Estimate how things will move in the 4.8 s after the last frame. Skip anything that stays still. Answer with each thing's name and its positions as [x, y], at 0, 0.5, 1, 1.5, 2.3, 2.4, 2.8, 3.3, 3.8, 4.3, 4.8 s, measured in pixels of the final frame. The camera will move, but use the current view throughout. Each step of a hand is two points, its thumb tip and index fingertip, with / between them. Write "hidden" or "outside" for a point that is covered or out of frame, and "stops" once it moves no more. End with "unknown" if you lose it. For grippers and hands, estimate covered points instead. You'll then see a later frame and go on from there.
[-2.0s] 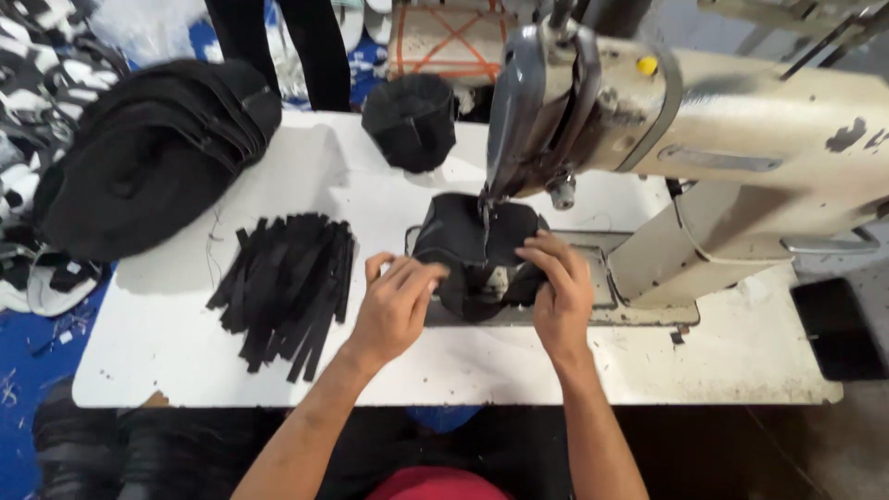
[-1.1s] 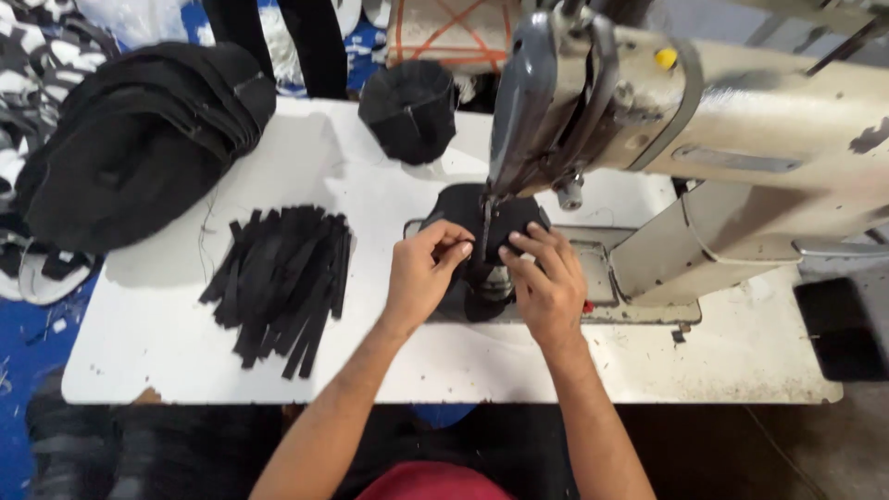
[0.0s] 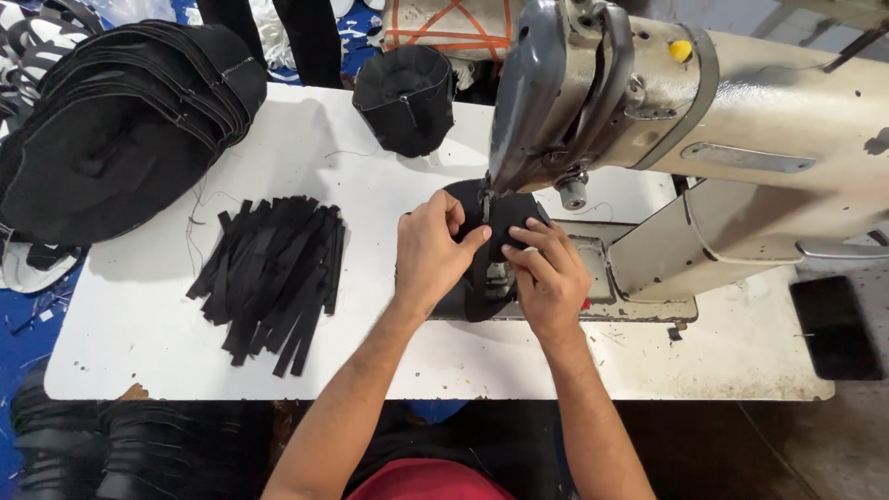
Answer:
black shoe upper: [489, 243] [487, 247] [489, 249] [485, 237] [486, 236] [480, 249] [472, 249] [474, 256] [472, 252] [489, 261] [481, 240]
black fabric strip: [481, 256] [486, 258] [484, 277] [478, 265] [478, 243] [493, 243] [528, 215] [521, 207] [523, 206] [479, 201] [479, 192]
left hand: [488, 232]/[457, 227] [471, 261]/[485, 242] [477, 259]/[486, 242] [471, 240]/[483, 227] [481, 171]/[472, 139] [477, 186]/[469, 165] [455, 233]/[425, 233] [402, 257]/[394, 245] [417, 225]/[420, 198] [456, 297]/[486, 256] [444, 264]/[474, 226]
right hand: [514, 254]/[510, 249] [511, 251]/[510, 235] [506, 245]/[510, 228] [712, 236]/[744, 211] [719, 283]/[783, 253] [736, 278]/[802, 247] [747, 274]/[799, 240] [718, 288]/[773, 259] [705, 290]/[769, 256] [504, 311]/[503, 262] [516, 279]/[497, 228]

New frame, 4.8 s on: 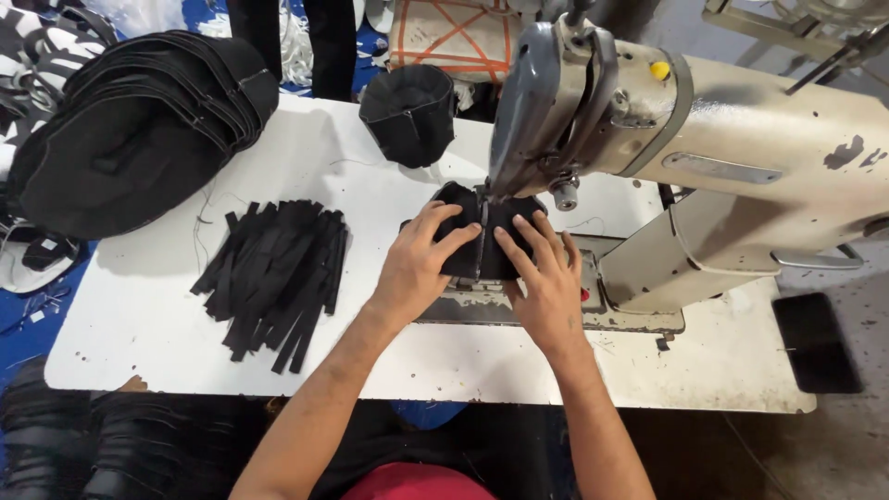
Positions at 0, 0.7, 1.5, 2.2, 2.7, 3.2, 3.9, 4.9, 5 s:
black shoe upper: [482, 239] [476, 203] [456, 178] [456, 178] [456, 178] [456, 178] [456, 178] [476, 150] [477, 147]
black shoe upper: [114, 161] [114, 161] [146, 186] [128, 269] [133, 286] [449, 304] [467, 283] [471, 254] [471, 254]
stack of black shoe uppers: [149, 128] [149, 128] [171, 148] [127, 209] [159, 191] stops
black fabric strip: [481, 194] [476, 164] [471, 128] [471, 128] [471, 128] [471, 128] [471, 128] hidden hidden
red thread snips: [583, 294] [583, 294] [583, 294] [583, 294] [583, 294] [583, 294] hidden [560, 272] [564, 261]
left hand: [446, 265]/[475, 228] [462, 253]/[462, 225] [225, 149]/[222, 136] [188, 254]/[169, 224] outside [495, 389]/[474, 348] [462, 244]/[451, 229] [478, 186]/[478, 135] [486, 180]/[479, 129]
right hand: [513, 280]/[497, 229] [525, 266]/[526, 218] [495, 332]/[487, 323] [480, 331]/[472, 324] [475, 333]/[466, 325] [498, 356]/[499, 351] [499, 254]/[509, 248] [568, 278]/[572, 270] [577, 268]/[576, 266]

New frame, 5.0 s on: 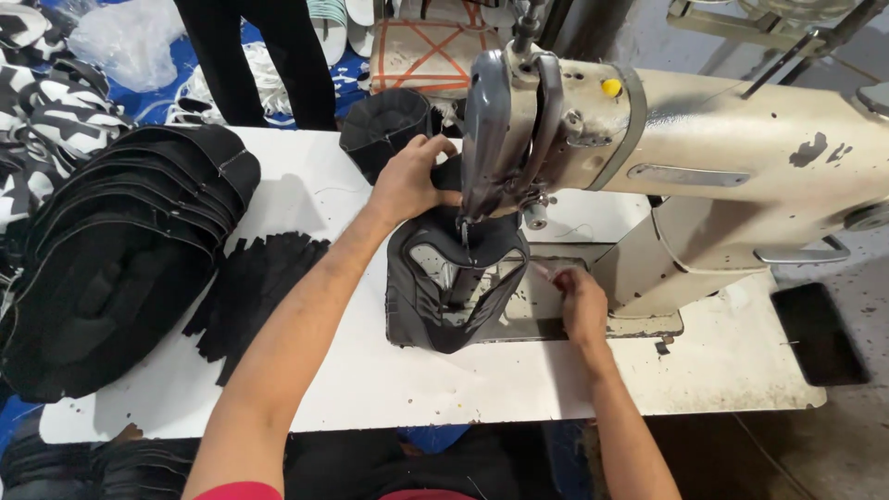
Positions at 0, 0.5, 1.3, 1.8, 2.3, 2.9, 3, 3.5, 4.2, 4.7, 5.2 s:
black shoe upper: [449, 174] [438, 165] [379, 143] stops
black shoe upper: [458, 275] [458, 275] [458, 275] [458, 275] [463, 280] [455, 286] [460, 277] [461, 289] stops
black fabric strip: hidden hidden hidden [354, 332] [410, 318] [461, 273] [460, 263] [458, 287] [458, 289] [459, 291] [458, 297]
red thread snips: [550, 274] [494, 211] [509, 310] [533, 316] [527, 313] [512, 309] stops
left hand: [462, 204]/[450, 155] [449, 175]/[434, 151] [314, 283]/[306, 280] [363, 315]/[362, 300] [395, 318]/[394, 320] [470, 256]/[464, 251] [452, 241]/[443, 238] [460, 264]/[446, 263] [460, 257]/[430, 258] [450, 277]/[453, 265] [442, 279]/[454, 269]
right hand: [563, 279]/[562, 278] [497, 203]/[491, 186] [530, 317]/[533, 302] [530, 317]/[561, 292] [537, 305]/[521, 263] [492, 279]/[475, 267] [484, 282]/[477, 272] [483, 280]/[477, 276] [482, 281]/[477, 279] [483, 270]/[476, 261] [478, 267]/[478, 258]

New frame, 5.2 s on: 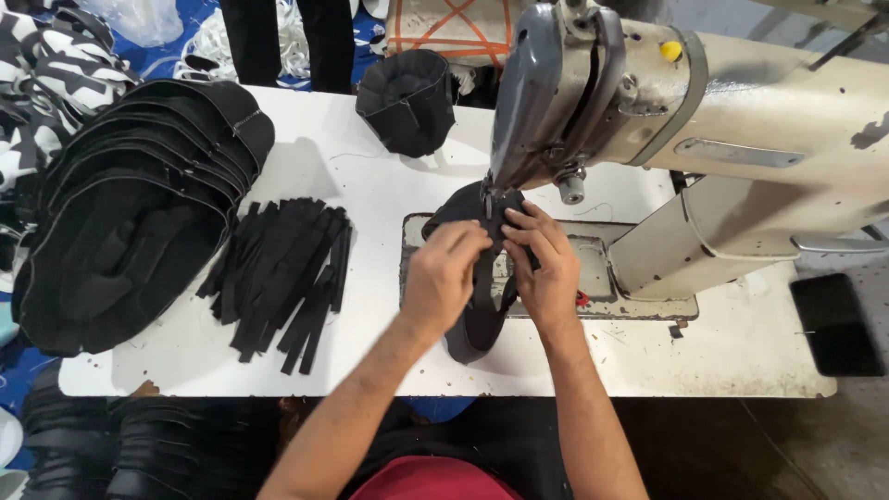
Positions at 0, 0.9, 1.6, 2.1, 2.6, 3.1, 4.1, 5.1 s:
black shoe upper: [485, 267] [488, 267] [488, 255] [482, 255] [482, 258] [490, 244] [483, 207] [472, 174]
black shoe upper: [122, 264] [122, 264] [122, 264] [122, 264] [122, 264] [122, 264] [122, 264] [220, 276]
black fabric strip: [485, 271] [489, 261] [533, 212] [523, 207] [527, 209] [480, 189] [480, 134] [489, 98]
left hand: [470, 251]/[483, 241] [469, 243]/[484, 227] [463, 224]/[434, 229] [414, 237]/[412, 235] [422, 240]/[427, 206] [464, 279]/[477, 245] [462, 238]/[472, 212] [124, 322]/[99, 323]
right hand: [506, 241]/[508, 231] [749, 272]/[797, 243] [742, 275]/[800, 230] [711, 287]/[766, 253] [735, 280]/[797, 244] [559, 290]/[606, 234] [515, 248]/[507, 217] [489, 336]/[481, 322]

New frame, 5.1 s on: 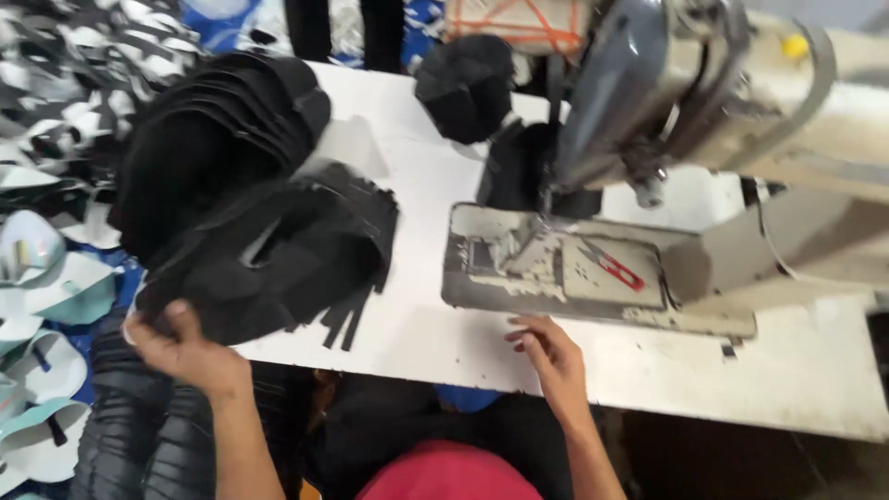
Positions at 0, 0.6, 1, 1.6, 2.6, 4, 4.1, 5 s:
black shoe upper: [531, 169] [531, 169] [531, 169] [531, 169] [535, 134] hidden hidden hidden
black shoe upper: [264, 261] [468, 305] [529, 410] [533, 269] [531, 260] stops
black fabric strip: hidden hidden hidden hidden hidden [343, 298] [345, 297] [367, 276]
red thread snips: [614, 265] [614, 265] [614, 265] hidden [645, 217] [596, 297] stops
left hand: [175, 300]/[152, 299] [508, 376]/[508, 350] [526, 407]/[520, 378] [519, 228]/[508, 215] [535, 158]/[515, 112] [350, 294]/[341, 287] [341, 297]/[340, 284] [372, 274]/[367, 270]
right hand: [522, 340]/[514, 324] [518, 370]/[525, 375] [560, 399]/[571, 361] [561, 233]/[569, 242] [639, 211]/[647, 204] [605, 306]/[610, 297] stops

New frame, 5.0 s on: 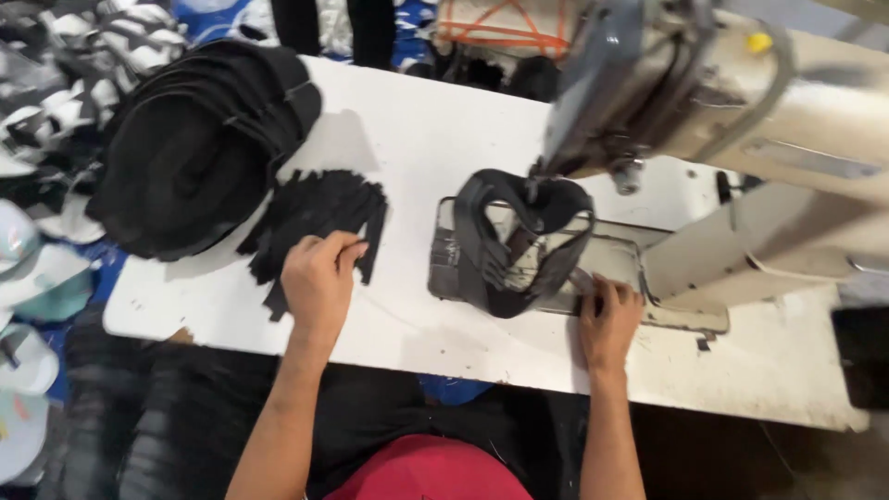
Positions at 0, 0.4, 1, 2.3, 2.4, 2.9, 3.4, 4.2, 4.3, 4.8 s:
black shoe upper: [520, 239] [521, 237] [513, 238] [515, 245] [515, 252] [515, 259] [512, 259] stops
black fabric strip: [357, 253] [411, 262] [500, 278] [511, 252] [512, 251] [514, 259] [515, 266] [513, 244] [512, 241] [516, 224]
red thread snips: [585, 282] [618, 280] stops
left hand: [362, 251]/[357, 247] [524, 285]/[521, 272] [485, 277]/[478, 274] [517, 219]/[486, 203] [518, 221]/[487, 205] [503, 248]/[514, 223] [508, 250]/[518, 234] [502, 221]/[513, 212] [498, 221]/[510, 210] [517, 158]/[523, 149]
right hand: [592, 293]/[596, 278] [553, 247]/[615, 206] [575, 251]/[548, 232] [541, 242]/[539, 234] [542, 240]/[538, 230] [531, 248]/[537, 219] [532, 236]/[538, 213] [763, 265]/[795, 247] [739, 276]/[767, 256] [740, 273]/[747, 255]

